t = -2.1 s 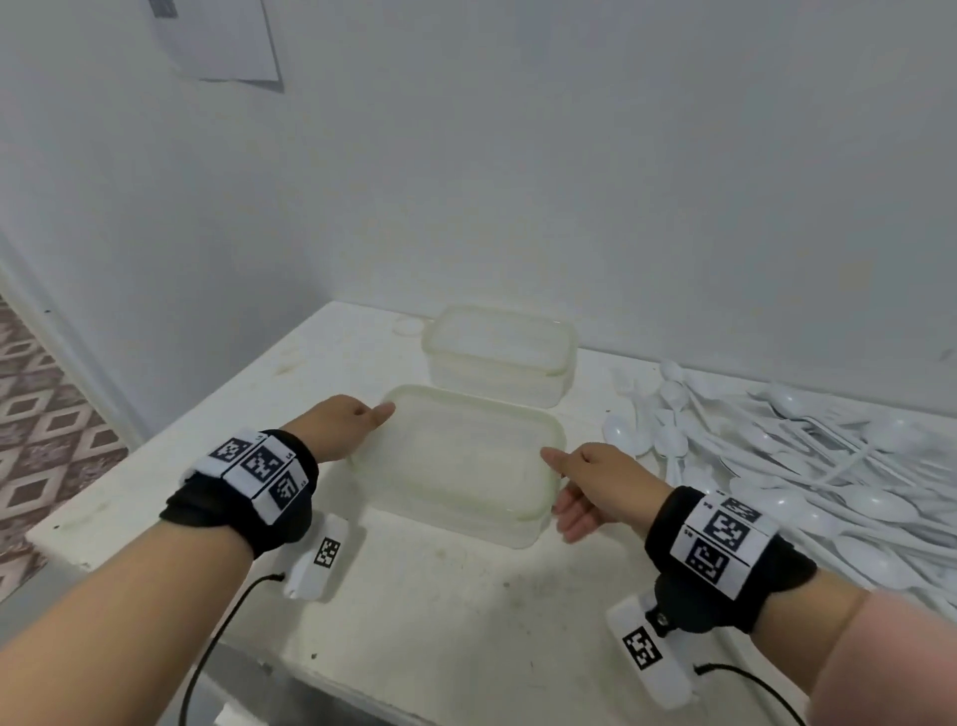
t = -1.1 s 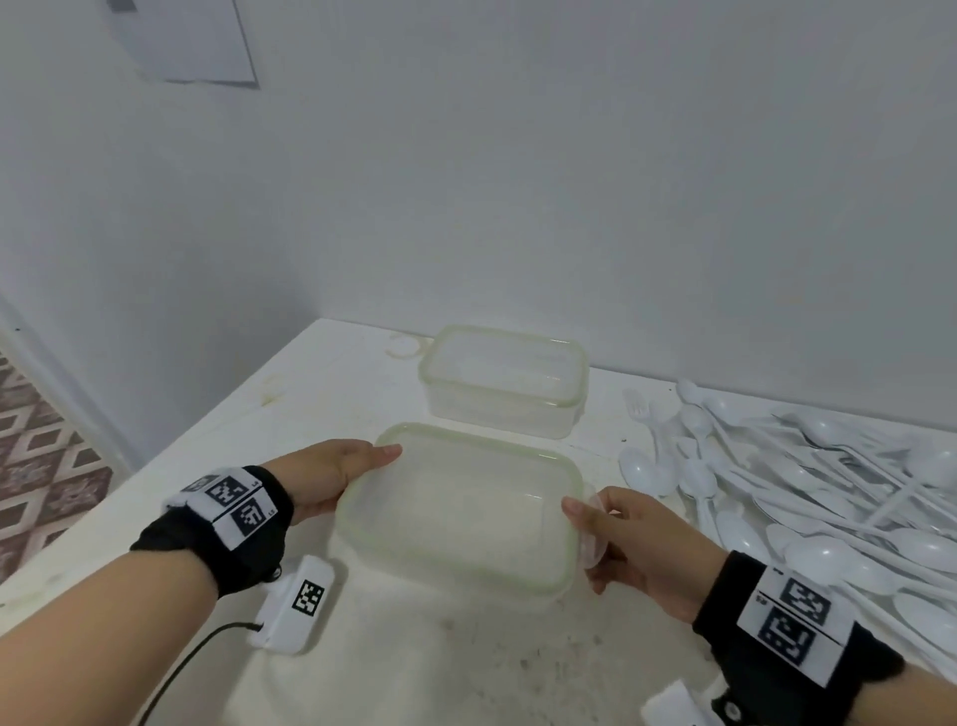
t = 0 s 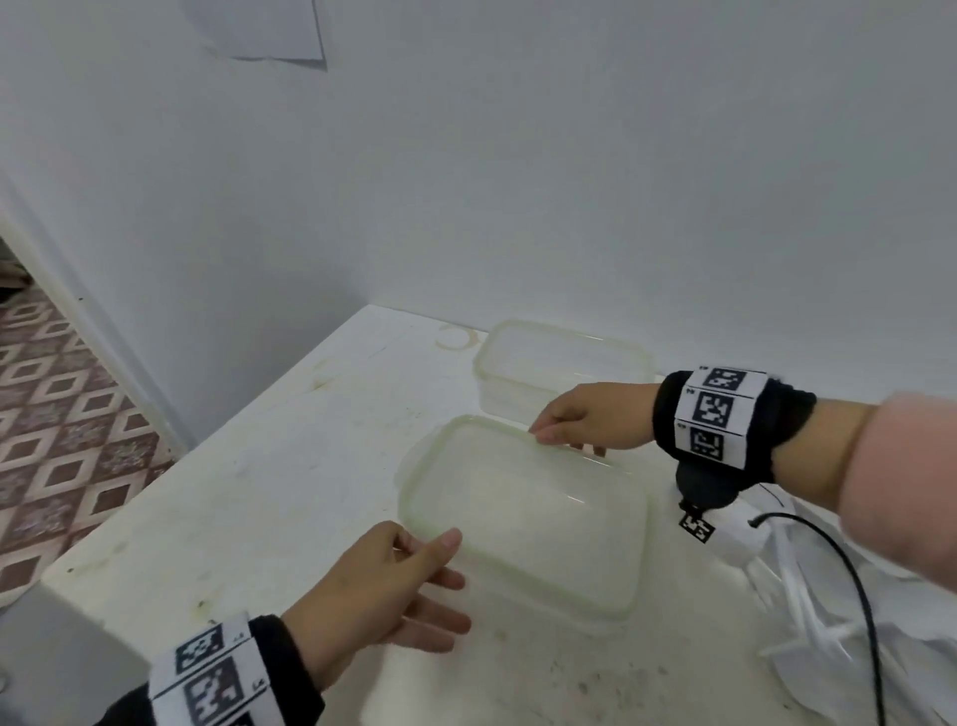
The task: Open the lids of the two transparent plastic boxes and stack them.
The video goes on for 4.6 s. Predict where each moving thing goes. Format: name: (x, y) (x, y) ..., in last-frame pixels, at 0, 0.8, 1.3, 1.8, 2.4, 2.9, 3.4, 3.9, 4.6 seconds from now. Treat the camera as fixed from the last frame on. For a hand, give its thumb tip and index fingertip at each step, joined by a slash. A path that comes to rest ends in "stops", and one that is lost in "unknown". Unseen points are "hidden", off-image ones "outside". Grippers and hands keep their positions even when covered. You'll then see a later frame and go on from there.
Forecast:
large clear lid with green seal: (523, 512) (534, 577) (536, 578) (529, 492) (476, 395) (461, 450) (398, 459) (417, 481) (514, 571)
large transparent plastic box: (520, 534) (537, 582) (537, 577) (550, 604) (550, 604) (550, 604) (559, 587) (751, 545) (622, 553)
left hand: (464, 531)/(433, 561) (449, 505)/(456, 552) (457, 507)/(436, 540) (435, 431)/(410, 476) (415, 344)/(472, 375) (392, 389)/(407, 404) (345, 396)/(354, 404) (364, 415)/(374, 420) (456, 468)/(437, 484)
right hand: (534, 435)/(535, 441) (574, 517)/(585, 519) (570, 501)/(586, 516) (589, 417)/(594, 428) (532, 490)/(508, 447) (572, 491)/(551, 459) (611, 543)/(614, 559) (819, 489)/(796, 495) (667, 480)/(646, 490)

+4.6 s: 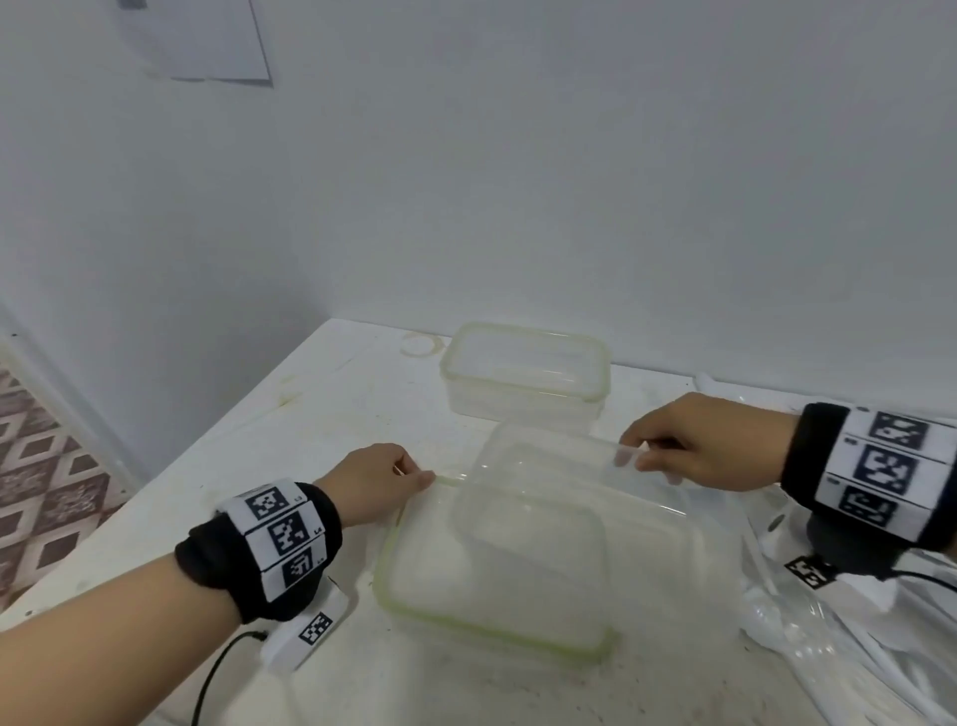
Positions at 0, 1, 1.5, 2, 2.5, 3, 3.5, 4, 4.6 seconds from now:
large clear lid with green seal: (496, 566) (513, 549) stops
large transparent plastic box: (595, 531) (504, 546) (515, 567) (524, 490) stops
small clear lid with green seal: (526, 359) (526, 359) (526, 359) (526, 359) (527, 346) (538, 360) (541, 361) stops
small transparent plastic box: (526, 386) (526, 386) (526, 386) (526, 386) (525, 384) (538, 398) (539, 398) (539, 393) (546, 394)
left hand: (432, 466)/(414, 483) (423, 477)/(422, 497) (431, 498)/(429, 523) (414, 394)/(408, 423) (459, 348)/(457, 358) (471, 356)/(470, 371) (472, 363)/(456, 365) (484, 356)/(441, 374) (496, 374)/(483, 387)
right hand: (628, 455)/(611, 466) (597, 468)/(597, 493) (623, 493)/(605, 515) (626, 396)/(636, 425) (598, 359)/(610, 393) (615, 393)/(618, 407) (616, 395)/(633, 408) (594, 369)/(605, 359) (574, 355)/(597, 376)

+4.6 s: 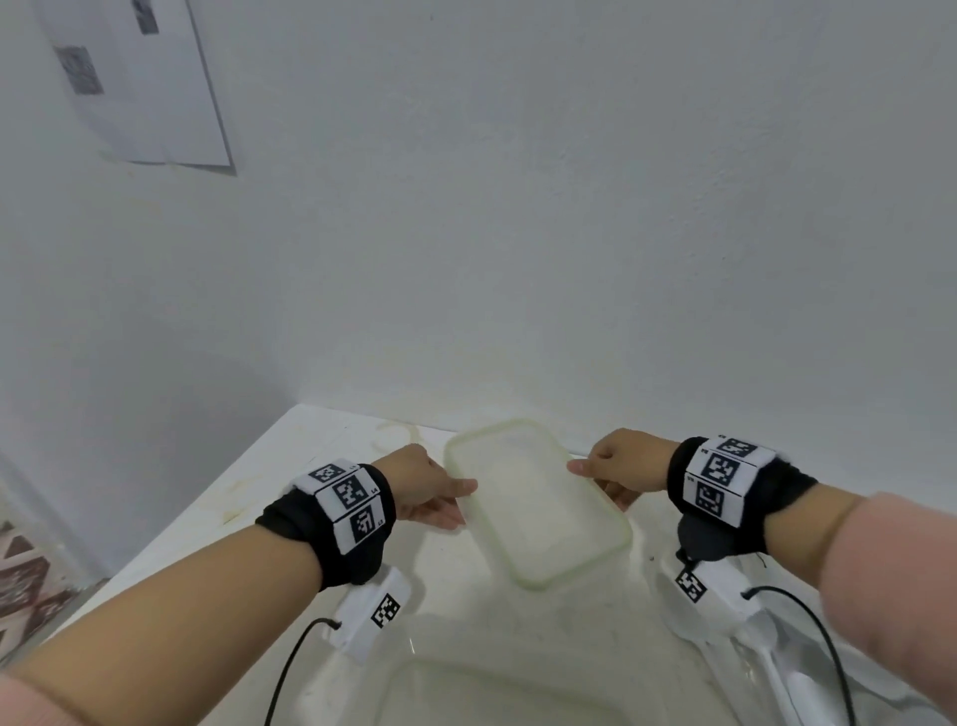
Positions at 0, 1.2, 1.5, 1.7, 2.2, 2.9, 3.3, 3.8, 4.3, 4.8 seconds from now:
small clear lid with green seal: (535, 501) (515, 415) (490, 437) (477, 461) (467, 467) (386, 463) (464, 521) (504, 537) (521, 545) (521, 545)
small transparent plastic box: (535, 524) (542, 537) (542, 537) (542, 537) (542, 537) (591, 496) (645, 500) (561, 523) (511, 515) (504, 515)
left hand: (477, 490)/(463, 502) (430, 331)/(437, 421) (417, 358)/(443, 417) (409, 453)/(432, 448) (386, 462)/(398, 448) (319, 440)/(334, 413) (415, 468)/(430, 450) (441, 442)/(438, 471) (456, 488)/(435, 468) (437, 465)/(439, 471)
right hand: (566, 465)/(594, 491) (561, 379)/(556, 361) (520, 451)/(514, 429) (518, 516)/(505, 497) (573, 465)/(564, 467) (660, 464)/(631, 430) (723, 445)/(675, 413) (629, 459)/(581, 444) (567, 452)/(525, 441) (580, 455)/(569, 460)

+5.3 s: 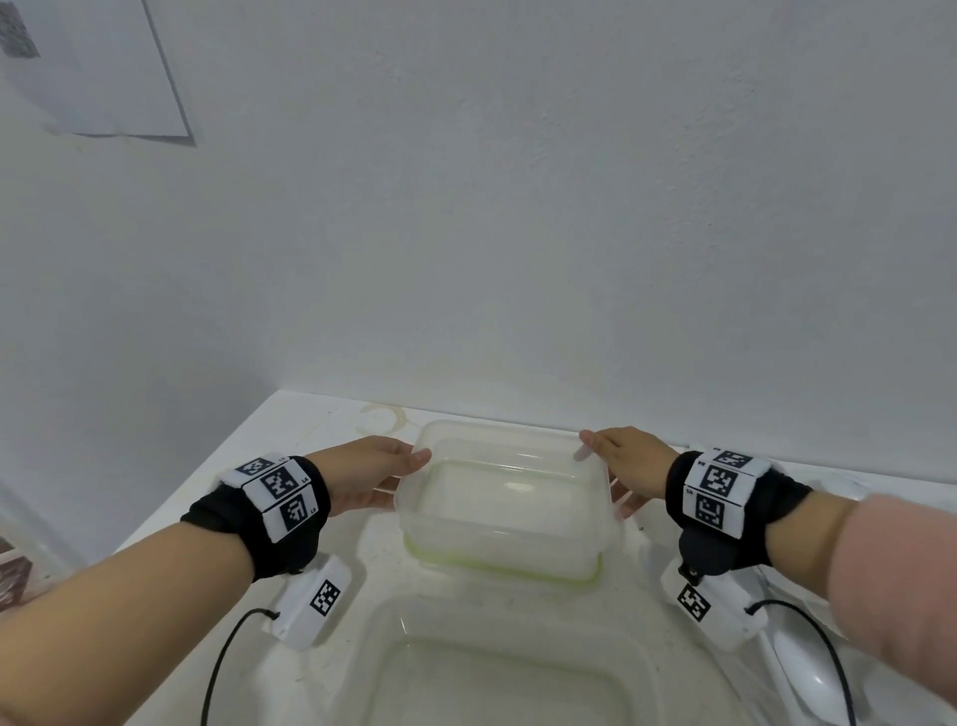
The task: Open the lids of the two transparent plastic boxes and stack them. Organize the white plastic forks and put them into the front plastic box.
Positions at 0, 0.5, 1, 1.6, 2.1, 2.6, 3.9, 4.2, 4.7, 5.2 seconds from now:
small transparent plastic box: (507, 498) (526, 509) stops
bunch of white plastic cutlery: hidden hidden hidden hidden hidden hidden (878, 597) (829, 580) (803, 568) (776, 559)
left hand: (432, 452)/(434, 472) (449, 463)/(449, 484) (427, 442)/(417, 450) (784, 616)/(745, 611) outside/(912, 644) outside/(827, 629) (897, 588)/(893, 626) (849, 574)/(850, 604) (824, 559)/(824, 585) (780, 549)/(792, 575)
right hand: (581, 429)/(577, 460) (600, 437)/(594, 468) (676, 411)/(678, 442) outside outside outside outside outside (950, 604)/(921, 591) (941, 624)/(896, 598)

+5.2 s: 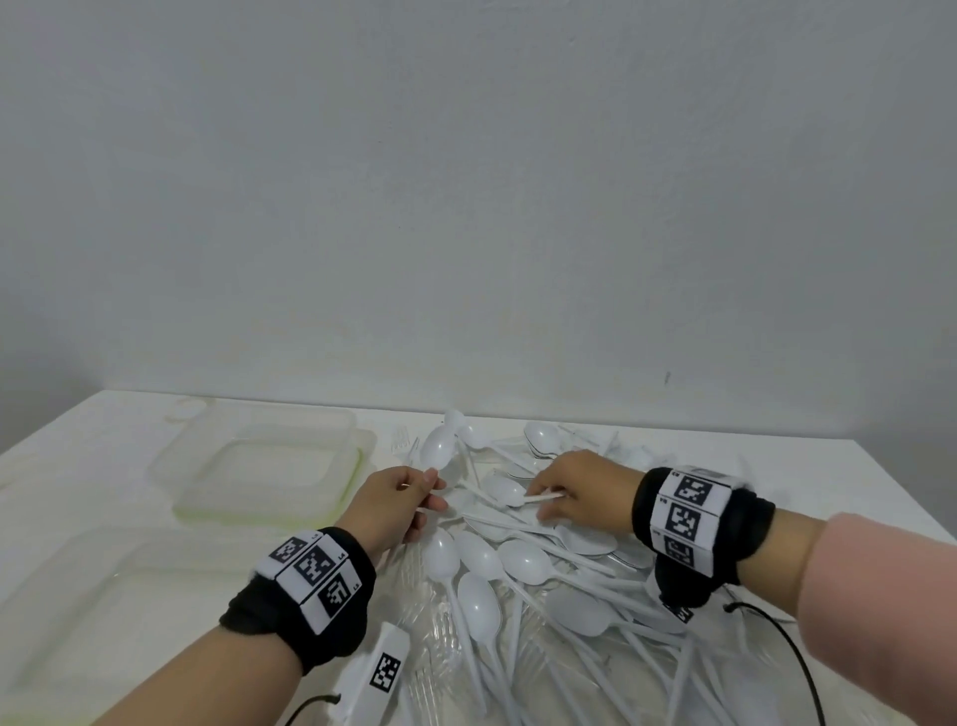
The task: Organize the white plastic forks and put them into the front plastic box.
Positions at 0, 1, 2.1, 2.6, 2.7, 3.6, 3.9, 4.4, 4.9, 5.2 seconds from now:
bunch of white plastic cutlery: (429, 476) (529, 433) (618, 487) (576, 466) (571, 462) (559, 459) (544, 468) (552, 490) (580, 548) (578, 543)
bunch of white plastic cutlery: (541, 497) (684, 489) (751, 535) (729, 523) (721, 518) (724, 521) (716, 540) (718, 505) (792, 499) (798, 503)
left hand: (431, 468)/(442, 488) (548, 437)/(532, 457) (618, 523)/(613, 516) (566, 483)/(565, 491) (554, 481)/(552, 487) (540, 500)/(560, 489) (540, 481)/(547, 500) (565, 515)/(558, 520) (576, 619)/(572, 577) (577, 566)/(562, 565)
right hand: (534, 511)/(524, 500) (684, 500)/(665, 489) (755, 545)/(734, 539) (735, 535)/(715, 528) (730, 532)/(709, 523) (737, 531)/(740, 538) (710, 568)/(703, 551) (690, 532)/(708, 534) (754, 519)/(772, 523) (761, 525)/(782, 534)

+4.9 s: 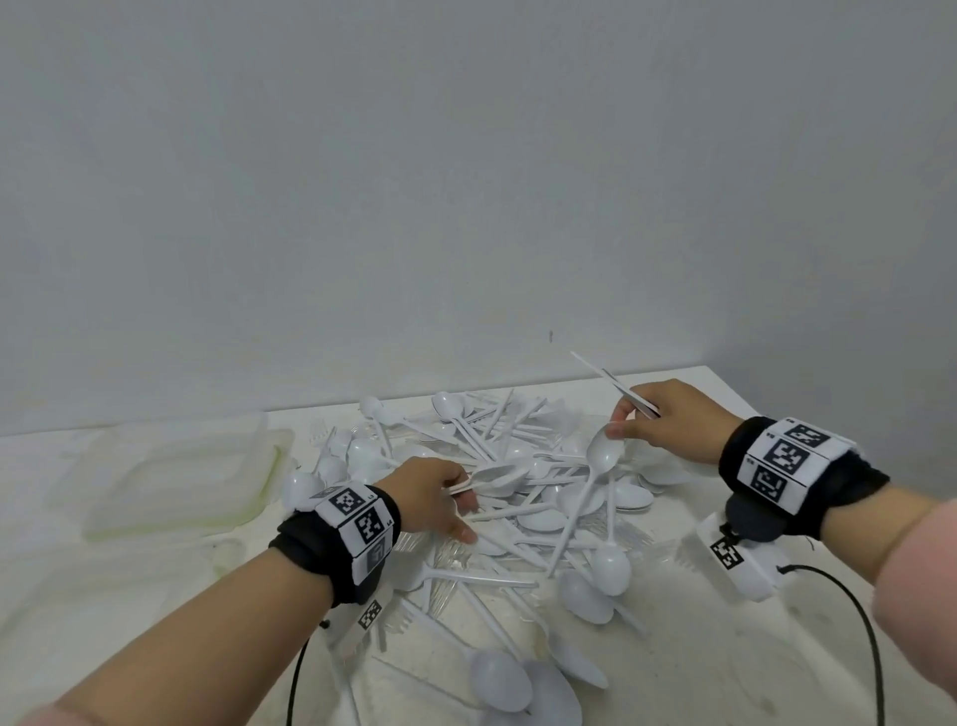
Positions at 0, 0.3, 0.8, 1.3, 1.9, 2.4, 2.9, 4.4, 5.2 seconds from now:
bunch of white plastic cutlery: (476, 482) (475, 479) (445, 432) (421, 417) (382, 402) (369, 401) (358, 406) (343, 449) (336, 446)
bunch of white plastic cutlery: (628, 407) (633, 409) (609, 397) (570, 397) (504, 383) (467, 389) (461, 385) (458, 447) (463, 441)
left hand: (478, 539)/(471, 507) (477, 499)/(464, 500) (443, 439)/(433, 467) (427, 418)/(405, 469) (388, 384)/(385, 440) (379, 409)/(392, 424) (369, 408)/(383, 423) (354, 420)/(390, 430) (355, 419)/(382, 427)
right hand: (603, 428)/(617, 429) (610, 432)/(625, 436) (598, 406)/(579, 412) (546, 403)/(550, 421) (482, 410)/(500, 410) (455, 429)/(481, 412) (451, 425)/(472, 415) (410, 485)/(415, 477) (422, 428)/(441, 431)

